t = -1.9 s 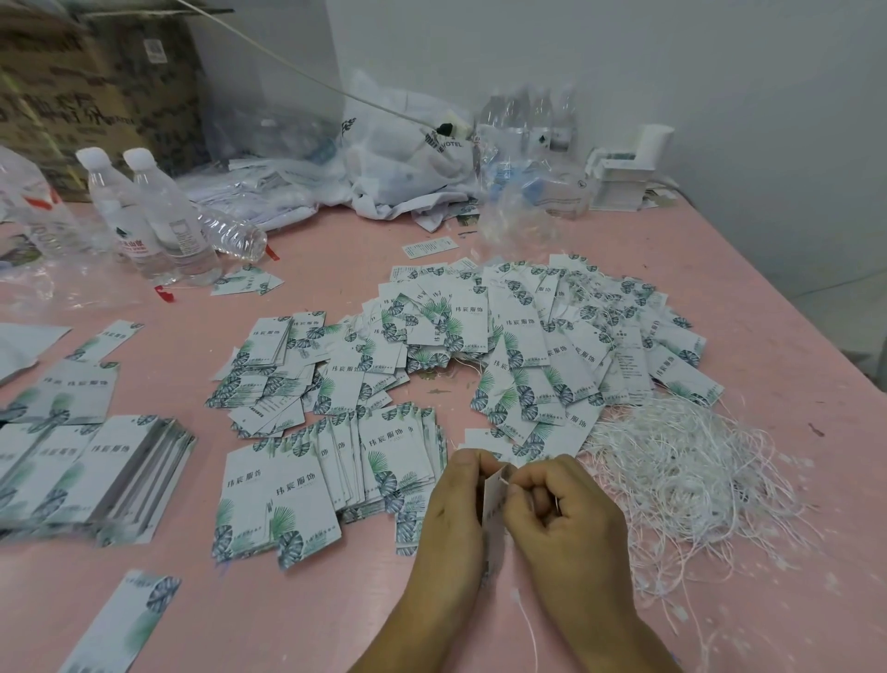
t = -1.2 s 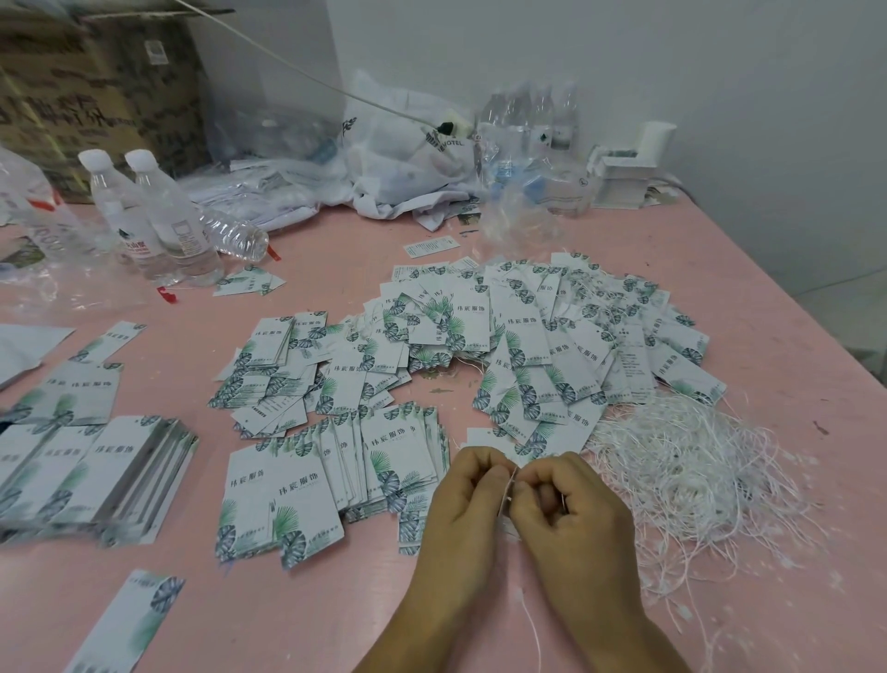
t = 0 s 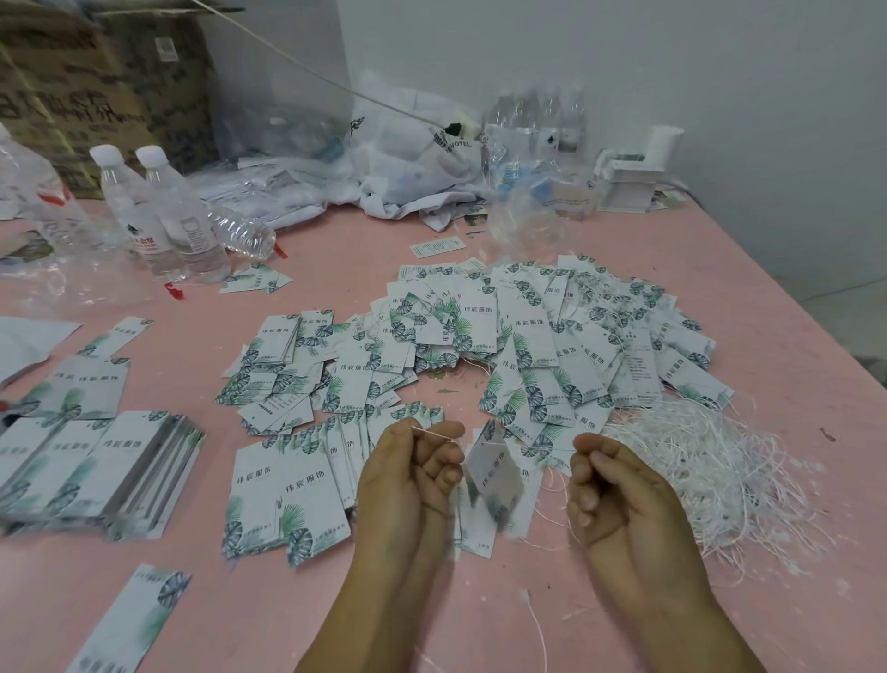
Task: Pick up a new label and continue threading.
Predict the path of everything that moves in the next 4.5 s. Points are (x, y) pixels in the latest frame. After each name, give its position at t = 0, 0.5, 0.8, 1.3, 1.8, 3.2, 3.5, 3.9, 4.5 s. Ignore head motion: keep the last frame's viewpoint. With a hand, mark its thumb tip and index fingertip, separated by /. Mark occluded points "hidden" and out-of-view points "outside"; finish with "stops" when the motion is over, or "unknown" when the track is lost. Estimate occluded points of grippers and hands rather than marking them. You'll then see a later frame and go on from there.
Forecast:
white leaf-print paper label set: (493, 476) (518, 495) (520, 508) (525, 507) (525, 513) (521, 506) (493, 530) (496, 527) (542, 492)
thin white tag string: (478, 447) (526, 460) (540, 474) (542, 477) (539, 477) (516, 487) (482, 481) (421, 433) hidden
left hand: (407, 423)/(425, 429) (506, 464)/(509, 451) (524, 477)/(526, 462) (531, 480)/(535, 486) (532, 483)/(534, 484) (528, 493)/(518, 492) (488, 483)/(474, 477) (398, 406)/(402, 412) (536, 489)/(545, 491)
right hand: (582, 464)/(573, 447) (575, 467)/(566, 452) (567, 469)/(560, 447) (557, 479)/(559, 455) (545, 484)/(544, 463) (527, 513)/(529, 425) (494, 529)/(490, 484) (501, 509)/(495, 514) (541, 488)/(521, 467)

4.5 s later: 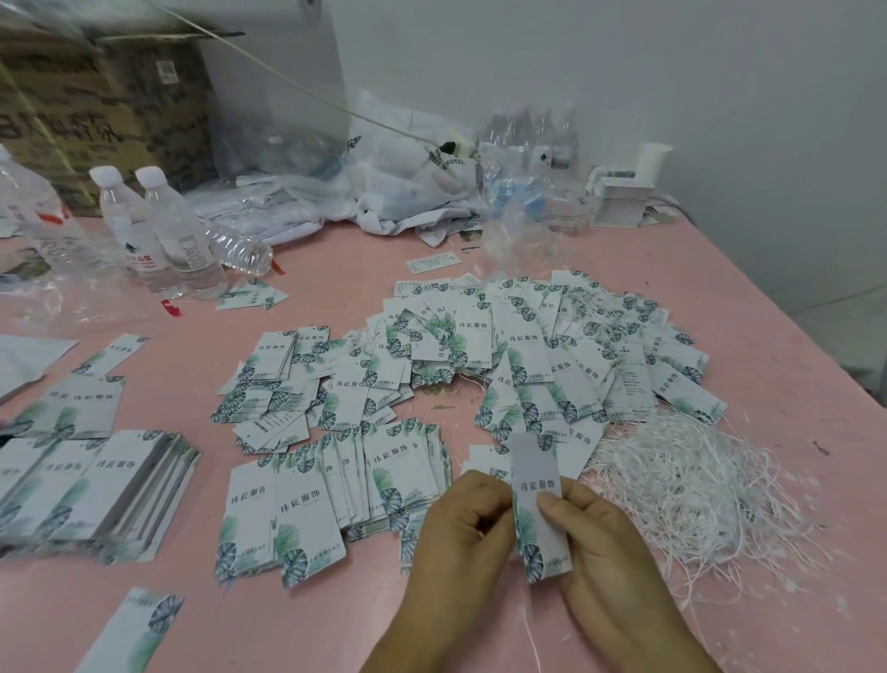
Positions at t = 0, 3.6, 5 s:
white leaf-print paper label set: (539, 508) (533, 347) (533, 347)

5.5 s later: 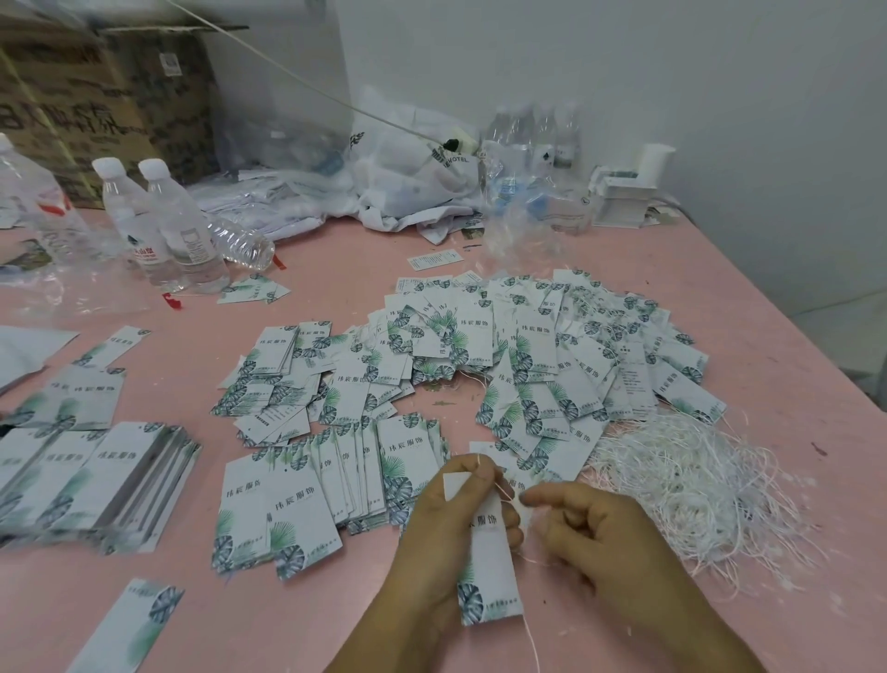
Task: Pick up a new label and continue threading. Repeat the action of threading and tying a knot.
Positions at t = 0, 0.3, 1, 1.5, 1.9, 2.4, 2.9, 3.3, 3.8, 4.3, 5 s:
white leaf-print paper label set: (481, 548) (467, 537) (499, 572) (498, 579) (502, 577) (506, 535) (520, 534) (529, 553) (529, 551) (535, 550) (534, 520)
thin white tag string: (507, 490) (539, 470) (532, 494) (522, 489) (550, 488) (553, 497) (561, 493) (564, 495) (566, 532) (576, 539) (585, 537)
left hand: (499, 467)/(501, 480) (477, 457)/(479, 468) (537, 493)/(529, 501) (526, 491)/(540, 504) (527, 526)/(553, 505) (517, 500)/(530, 464) (545, 504)/(547, 476) (531, 493)/(544, 484) (536, 504)/(541, 491) (556, 504)/(559, 472) (572, 521)/(561, 484)
right hand: (534, 527)/(519, 508) (618, 487)/(615, 494) (523, 519)/(525, 476) (521, 500)/(511, 476) (540, 491)/(533, 490) (535, 506)/(536, 510) (539, 502)/(536, 504) (536, 501)/(536, 510) (543, 520)/(556, 544) (556, 517)/(565, 536) (559, 519)/(563, 529)

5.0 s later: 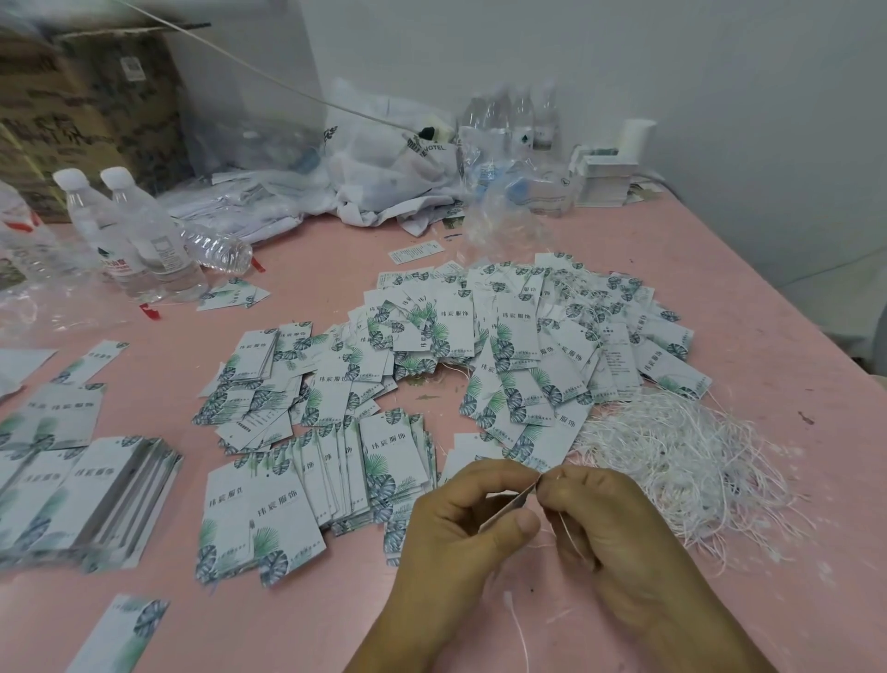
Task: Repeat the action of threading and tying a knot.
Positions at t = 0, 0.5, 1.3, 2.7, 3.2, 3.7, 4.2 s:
white leaf-print paper label set: (510, 511) (509, 535) (495, 549) (488, 536) (488, 497) (511, 519) (506, 530)
thin white tag string: (563, 525) (553, 524) (543, 486) (507, 486) (508, 481) (521, 471) (505, 471)
left hand: (545, 510)/(536, 472) (500, 488)/(525, 470) (519, 501)/(513, 477) (477, 516)/(483, 458) (508, 496)/(492, 477) (497, 505)/(513, 486) (515, 486)/(503, 478)
right hand: (536, 508)/(542, 517) (531, 496)/(527, 511) (515, 491)/(516, 500) (508, 492)/(510, 486) (508, 492)/(511, 480) (518, 485)/(515, 474) (498, 486)/(500, 481)

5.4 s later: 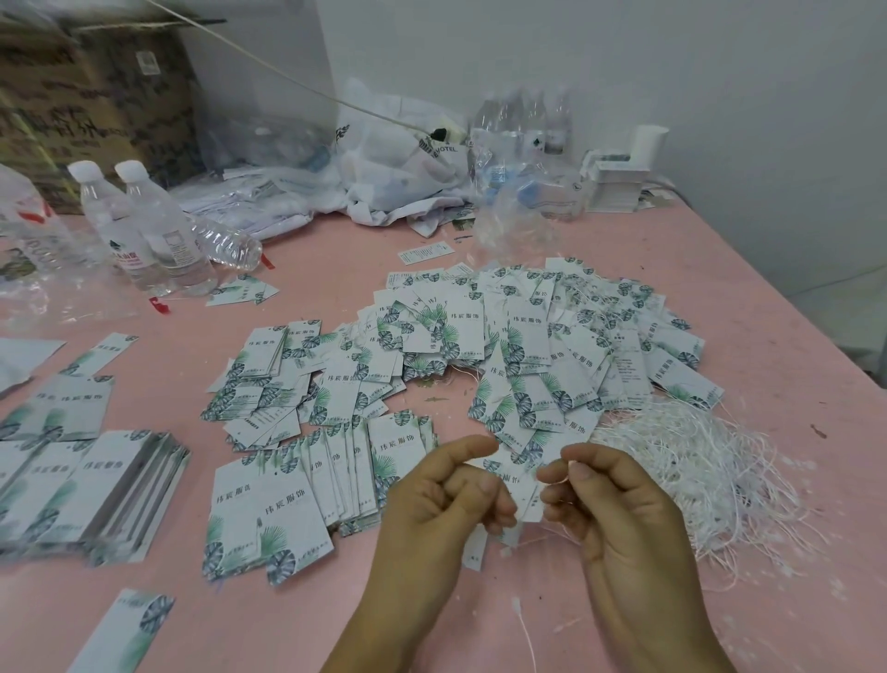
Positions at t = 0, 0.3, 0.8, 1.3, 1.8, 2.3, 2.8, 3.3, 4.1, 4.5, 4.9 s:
white leaf-print paper label set: (520, 495) (532, 493) (530, 504) (530, 517) (528, 528) (528, 531) (525, 536) (521, 539) (475, 555) (513, 539) (532, 519)
thin white tag string: (534, 493) (540, 493) (539, 494) (535, 499) (530, 503) (530, 500) (532, 502) (528, 507) (456, 489) (422, 451) hidden
left hand: (494, 475)/(498, 447) (506, 494)/(518, 476) (518, 502)/(524, 479) (518, 500)/(522, 469) (525, 499)/(529, 495) (521, 503)/(534, 506) (526, 507)/(533, 504) (526, 510)/(530, 513) (455, 468)/(446, 477) (406, 430)/(414, 430) (530, 503)/(538, 499)
right hand: (572, 477)/(557, 459) (568, 482)/(556, 460) (545, 501)/(547, 480) (541, 505)/(539, 483) (531, 507)/(529, 484) (531, 509)/(526, 488) (529, 508)/(532, 491) (527, 518)/(528, 498) (486, 564)/(473, 508) (505, 524)/(492, 507) (529, 504)/(508, 477)

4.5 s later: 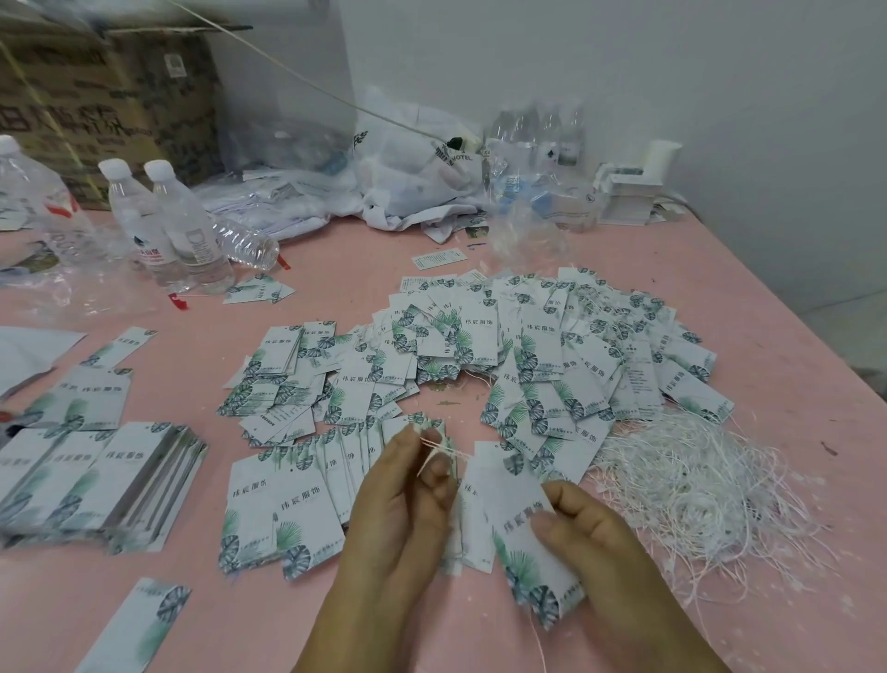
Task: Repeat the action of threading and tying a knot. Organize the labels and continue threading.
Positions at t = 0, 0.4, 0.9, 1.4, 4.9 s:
white leaf-print paper label set: (529, 541) (546, 524) (566, 432) (551, 349) (551, 349)
left hand: (424, 432)/(433, 432) (544, 508)/(553, 504) (503, 495)/(521, 481) (454, 468)/(463, 450) unknown
right hand: (522, 527)/(507, 511) (543, 509)/(523, 481) (565, 424)/(555, 417) (530, 428)/(526, 406) unknown

